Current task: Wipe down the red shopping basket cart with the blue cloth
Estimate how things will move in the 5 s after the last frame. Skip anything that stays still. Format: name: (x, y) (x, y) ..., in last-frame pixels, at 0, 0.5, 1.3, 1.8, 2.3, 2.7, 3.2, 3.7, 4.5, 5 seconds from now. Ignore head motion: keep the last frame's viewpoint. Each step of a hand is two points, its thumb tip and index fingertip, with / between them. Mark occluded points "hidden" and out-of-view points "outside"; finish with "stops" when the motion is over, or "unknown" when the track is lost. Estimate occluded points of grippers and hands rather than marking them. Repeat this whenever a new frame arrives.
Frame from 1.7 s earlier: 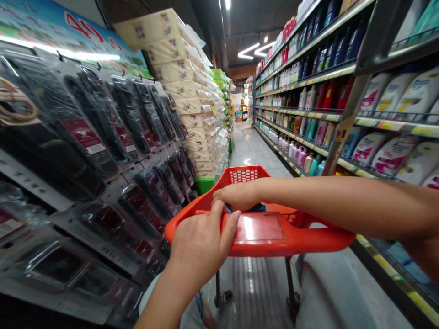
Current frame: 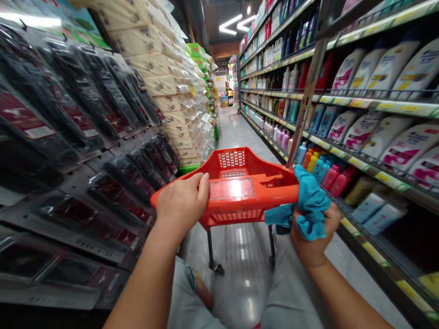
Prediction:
red shopping basket cart: (235, 185) (241, 183) (241, 178) (237, 171) (235, 179) (231, 180) (227, 173) (223, 168) (216, 166) (218, 166)
blue cloth: (305, 205) (243, 208) (271, 221) (262, 211) (257, 202) (253, 196) (242, 184) (232, 186) (220, 203) (222, 206)
left hand: (204, 177)/(203, 186) (211, 171)/(210, 181) (199, 165)/(200, 173) (231, 193)/(236, 193) (183, 186)/(193, 195) (182, 187)/(184, 180) (214, 176)/(211, 173) (211, 171)/(209, 170) (205, 169)/(205, 167) (207, 169)/(207, 166)
right hand: (297, 207)/(305, 208) (245, 199)/(250, 187) (272, 212)/(273, 213) (260, 210)/(262, 199) unknown

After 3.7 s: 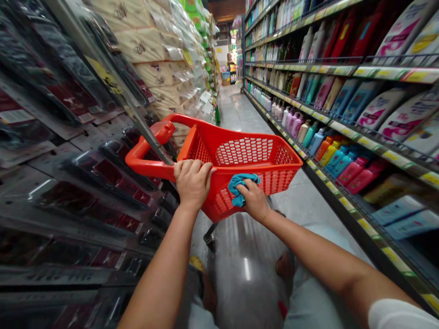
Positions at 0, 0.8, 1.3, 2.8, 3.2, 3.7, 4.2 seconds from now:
red shopping basket cart: (230, 166) (220, 163) (223, 163) (226, 174) (229, 175) (229, 183) (228, 195)
blue cloth: (240, 186) (224, 204) (227, 208) (288, 182) (247, 216) (235, 246) (265, 240)
left hand: (214, 171)/(211, 169) (206, 167)/(206, 163) (209, 167)/(208, 163) (196, 171)/(195, 176) (200, 173)/(195, 158) (207, 188)/(206, 167) (223, 250)/(206, 224)
right hand: (238, 196)/(232, 190) (228, 205)/(225, 205) (232, 200)/(232, 197) (285, 183)/(284, 187) (252, 217)/(246, 212) (233, 247)/(225, 237) (280, 240)/(268, 234)

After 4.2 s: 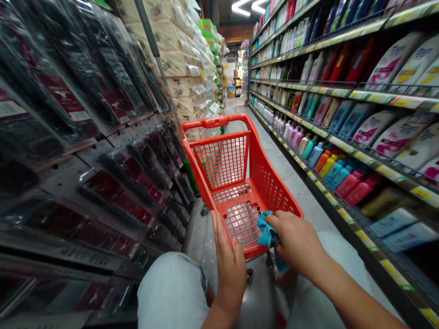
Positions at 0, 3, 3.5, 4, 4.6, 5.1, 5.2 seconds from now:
red shopping basket cart: (237, 192) (255, 212) (248, 209) (239, 201) (236, 188) (231, 188) (231, 188)
blue cloth: (268, 234) (219, 212) (219, 225) (210, 208) (205, 164) (234, 159) (238, 157)
left hand: (230, 240)/(216, 215) (222, 204)/(211, 185) (204, 180)/(193, 158) (197, 183)/(188, 161) (198, 183)/(187, 162) stops
right hand: (282, 234)/(271, 229) (209, 216)/(207, 215) (216, 222)/(212, 218) (205, 203)/(205, 201) (204, 168)/(206, 158) (235, 163)/(239, 156) (237, 163)/(241, 156)

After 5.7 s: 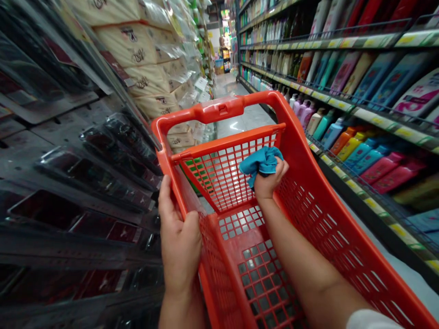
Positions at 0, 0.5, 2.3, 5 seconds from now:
red shopping basket cart: (250, 219) (262, 227) (269, 257) (385, 298)
blue cloth: (261, 163) (235, 211) (349, 327) hidden
left hand: (194, 212)/(166, 177) (191, 214)/(163, 179) (194, 211)/(176, 173) unknown
right hand: (263, 170)/(270, 162) (242, 212)/(239, 211) (338, 295)/(330, 301) outside

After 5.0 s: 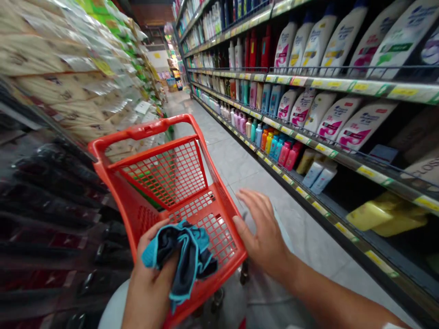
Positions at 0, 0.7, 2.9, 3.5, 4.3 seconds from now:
red shopping basket cart: (182, 203) (185, 203) hidden (217, 155) (201, 158)
blue cloth: hidden (225, 198) (227, 178) (212, 165) (213, 195)
right hand: (233, 223)/(230, 203) (235, 253)/(230, 222) unknown

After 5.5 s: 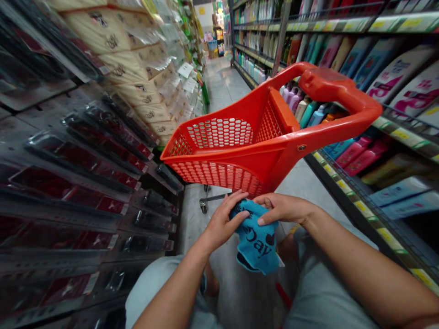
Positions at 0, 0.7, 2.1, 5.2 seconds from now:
red shopping basket cart: (247, 146) (247, 146) (251, 137) hidden
blue cloth: (255, 236) (253, 212) (257, 165) (215, 178)
left hand: (249, 213)/(251, 196) (257, 206)/(251, 191) (254, 170)/(260, 160) (206, 170)/(199, 169)
right hand: (257, 226)/(248, 218) (248, 195)/(245, 178) (338, 103)/(363, 87) unknown

